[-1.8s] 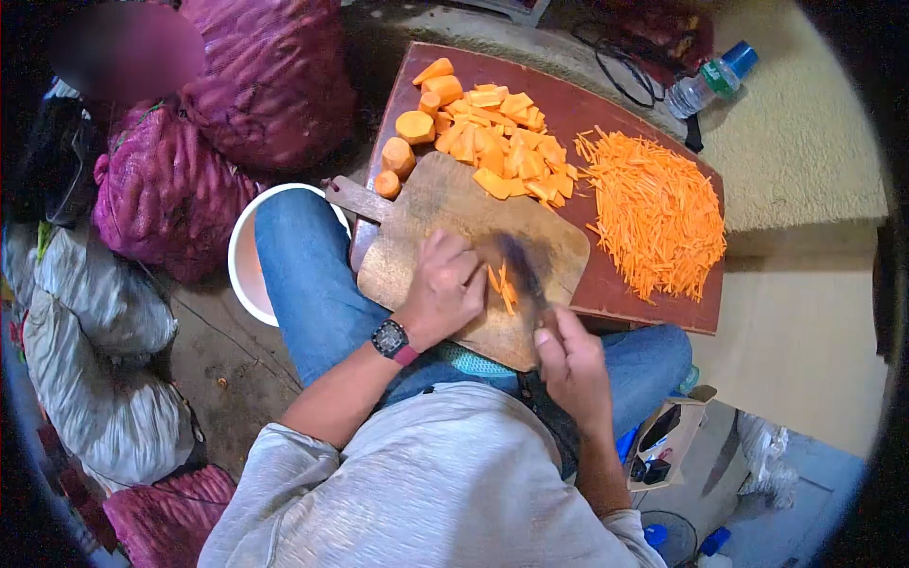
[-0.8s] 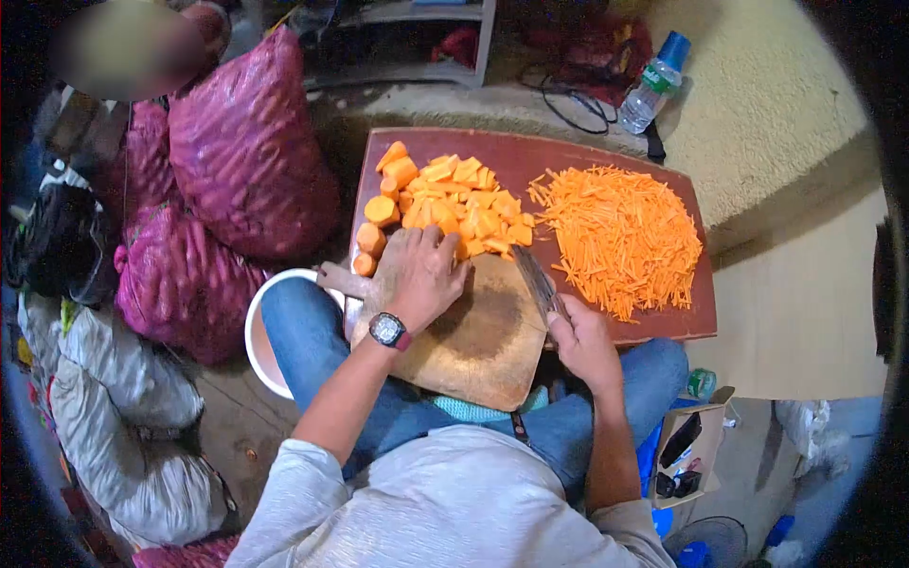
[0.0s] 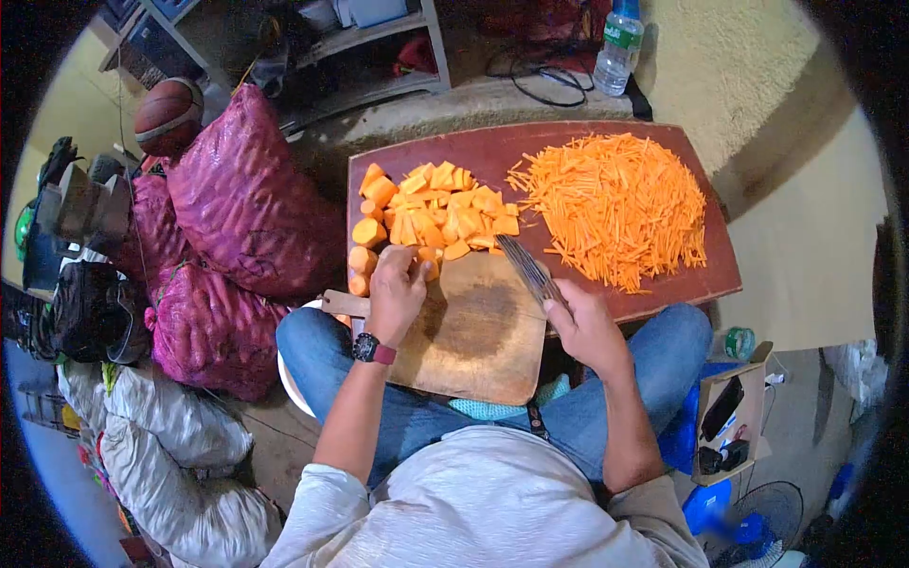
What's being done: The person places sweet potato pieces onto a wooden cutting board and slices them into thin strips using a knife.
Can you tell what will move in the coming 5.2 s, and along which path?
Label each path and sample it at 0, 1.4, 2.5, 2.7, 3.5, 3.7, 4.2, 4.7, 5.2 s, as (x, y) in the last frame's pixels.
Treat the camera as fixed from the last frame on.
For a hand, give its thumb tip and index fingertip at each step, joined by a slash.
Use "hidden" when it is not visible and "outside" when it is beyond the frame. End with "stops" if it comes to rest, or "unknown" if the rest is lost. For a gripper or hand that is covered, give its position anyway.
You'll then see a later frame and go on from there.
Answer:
kitchen knife: (534, 275) (482, 333) (475, 328) (476, 334) (479, 338) (472, 332) (471, 335) (486, 338) (556, 249)
sweet potato slice: (425, 263) (474, 328) (470, 324) (473, 327) (474, 329) (473, 329) (469, 332) hidden hidden
left hand: (424, 261)/(415, 254) (467, 349)/(473, 327) (465, 351)/(469, 328) (465, 352)/(469, 328) (465, 362)/(465, 330) (464, 360)/(466, 331) (466, 352)/(466, 334) (442, 329)/(438, 325) (457, 317)/(453, 311)
right hand: (548, 304)/(547, 294) (501, 372)/(499, 346) (488, 362)/(489, 338) (493, 371)/(494, 348) (492, 370)/(495, 352) (483, 370)/(483, 346) (485, 367)/(488, 347) (511, 372)/(508, 357) (573, 286)/(575, 254)

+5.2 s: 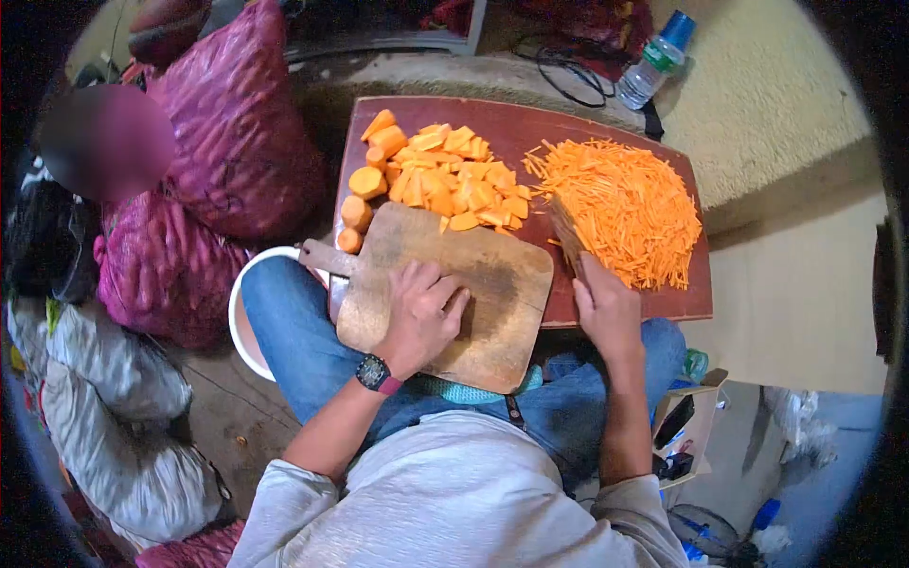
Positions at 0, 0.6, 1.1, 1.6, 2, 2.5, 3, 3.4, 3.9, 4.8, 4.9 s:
kitchen knife: (571, 244) (586, 258) (558, 258) (548, 255) (547, 256) (549, 259) (540, 291) (507, 295) (502, 303) (488, 330) (478, 313)
sweet potato slice: hidden hidden hidden hidden hidden (449, 217) (449, 272) (448, 272) (461, 311) (468, 309) (468, 305)
left hand: (460, 294)/(457, 287) (577, 207)/(577, 197) (458, 154)/(453, 130) (465, 166)/(472, 138) (466, 159)/(467, 133) (442, 236)/(467, 221) (422, 288)/(434, 267) (423, 279)/(435, 256) (451, 338)/(454, 311) (456, 342)/(469, 309) (458, 340)/(469, 307)
right hand: (580, 284)/(588, 253) (581, 294)/(588, 266) (564, 292)/(575, 261) (554, 291)/(563, 258) (554, 290)/(560, 261) (554, 292)/(560, 265) (545, 326)/(550, 295) (526, 331)/(524, 302) (517, 347)/(514, 313) (504, 373)/(503, 345) (496, 357)/(494, 331)

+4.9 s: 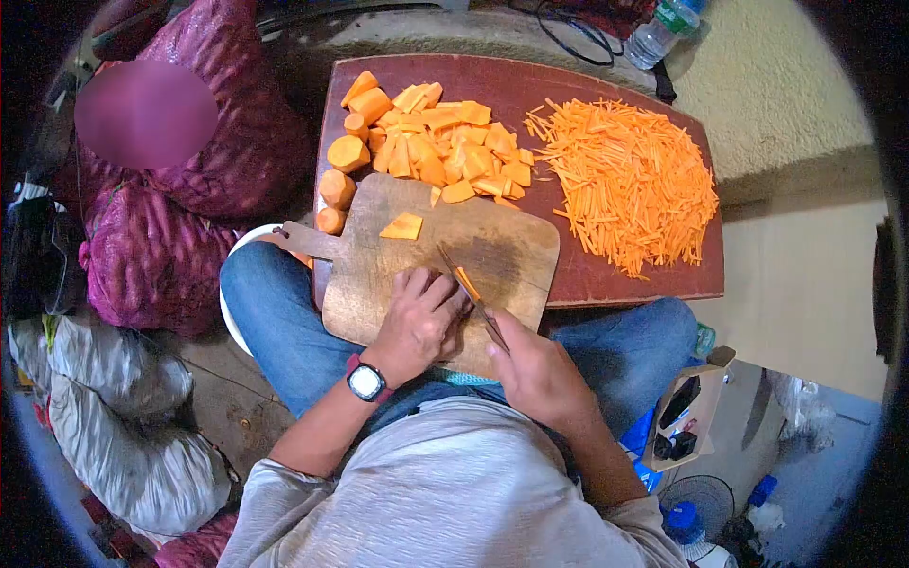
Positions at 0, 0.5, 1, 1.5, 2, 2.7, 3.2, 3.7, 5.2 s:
kitchen knife: (476, 300) (480, 311) (479, 320) (459, 300) (470, 320) (467, 322) (458, 306) (462, 317) (458, 318)
left hand: (454, 327)/(465, 291) (446, 330)/(461, 292) (443, 332)/(457, 293) (440, 332)/(455, 298) (435, 334)/(450, 301) stops
right hand: (496, 350)/(494, 318) (497, 360)/(494, 331) (491, 364)/(489, 333) (480, 353)/(478, 317) (485, 368)/(485, 336) (478, 372)/(478, 339) (474, 353)/(473, 324) (478, 364)/(475, 331) (468, 360)/(470, 328)

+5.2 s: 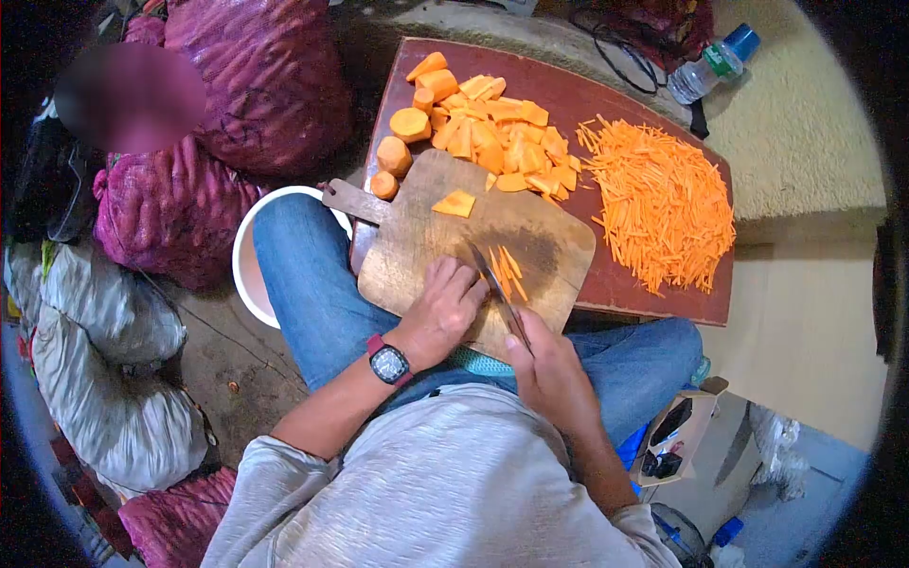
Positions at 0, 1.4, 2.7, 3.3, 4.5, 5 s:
kitchen knife: (503, 298) (491, 314) (605, 254) (539, 268) (519, 279) (523, 296)
slanted sweet potato slice: (454, 204) (454, 204) (445, 196) (507, 274) stops
left hand: (473, 312)/(488, 283) (445, 257)/(448, 249) (463, 208)/(464, 192) (498, 283)/(508, 263) (495, 298)/(509, 275) (487, 296)/(503, 271)
right hand: (508, 340)/(511, 311) (518, 351)/(512, 332) (598, 269)/(606, 239) (546, 310)/(545, 281) (539, 329)/(537, 297) (537, 342)/(537, 309)

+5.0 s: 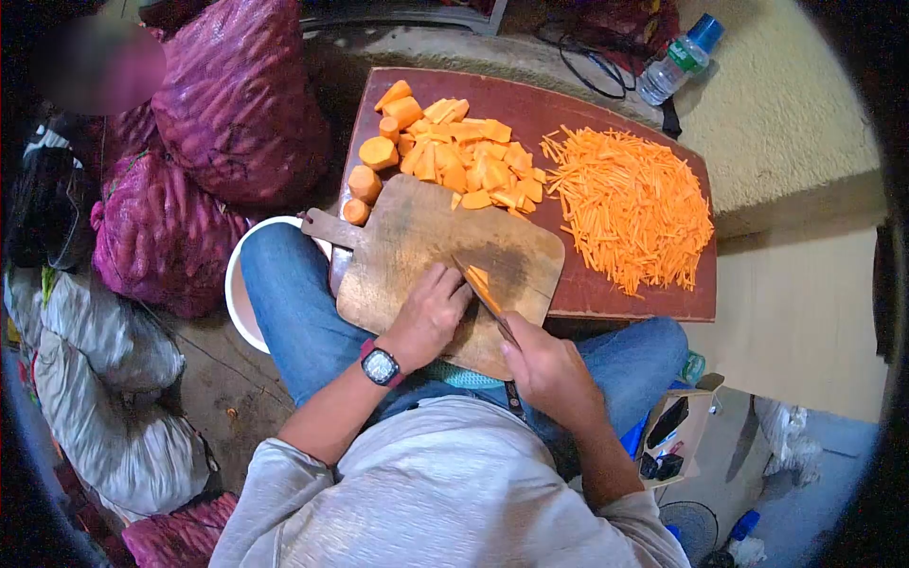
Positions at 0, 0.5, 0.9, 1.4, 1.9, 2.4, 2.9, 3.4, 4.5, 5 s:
kitchen knife: (490, 307) (482, 291) (482, 294) (481, 297) (498, 295) (599, 220) (617, 253) (598, 241) stops
left hand: (457, 310)/(471, 285) (457, 320)/(469, 289) (457, 317)/(466, 285) (453, 316)/(463, 287) (428, 264)/(425, 263) (483, 268)/(475, 259) (613, 204)/(612, 184) (587, 182)/(598, 161) (501, 156)/(506, 132) (520, 164)/(524, 153)
right hand: (506, 350)/(505, 319) (498, 330)/(496, 303) (498, 331)/(496, 307) (498, 335)/(498, 308) (521, 333)/(518, 311) (598, 270)/(611, 243) (612, 280)/(616, 263) (600, 280)/(609, 260) (599, 271)/(602, 255) (599, 267)/(600, 256)

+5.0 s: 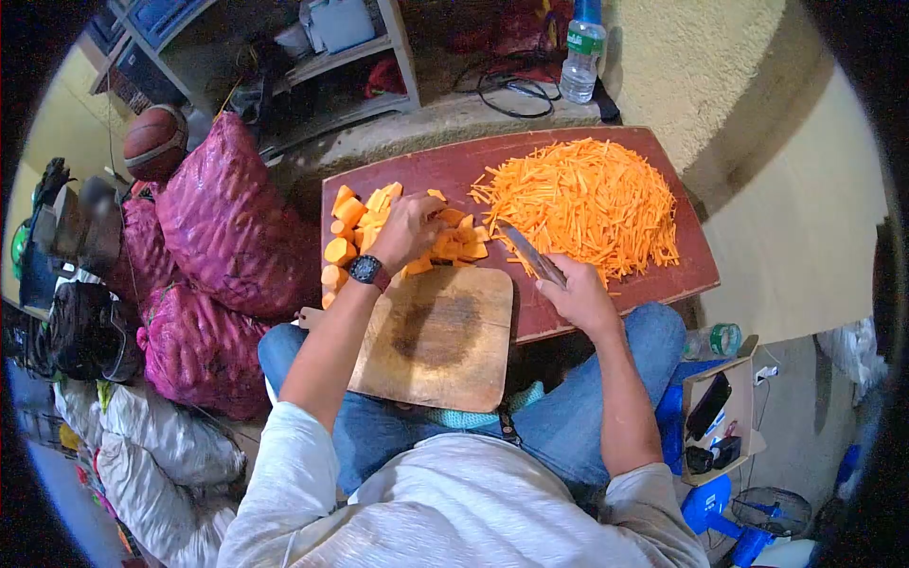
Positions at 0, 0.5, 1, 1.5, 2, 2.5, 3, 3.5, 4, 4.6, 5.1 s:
kitchen knife: (534, 258) (528, 262) (487, 303) (471, 330) (476, 334) (460, 334) (470, 363) (444, 342) (445, 352) (436, 343) (445, 357)
thick sweet potato slice: (443, 217) (430, 304) (412, 314) (413, 313) (434, 326) (433, 329) (440, 336) stops
rectangular sweet potato slice: hidden (419, 284) (401, 281) (393, 295) (388, 303) stops
left hand: (441, 221)/(442, 210) (412, 314)/(425, 301) (393, 319)/(399, 294) (404, 330)/(404, 311) (431, 360)/(438, 334) (438, 360)/(434, 341) (440, 359)/(438, 337) (436, 366)/(440, 336) stops
right hand: (540, 283)/(543, 271) (532, 292)/(538, 275) (509, 344)/(506, 309) (489, 367)/(485, 331) (489, 371)/(490, 338) (475, 369)/(475, 339) (487, 400)/(488, 366) (465, 386)/(463, 353) (465, 396)/(461, 366) (458, 382)/(456, 355) (460, 400)/(458, 366)

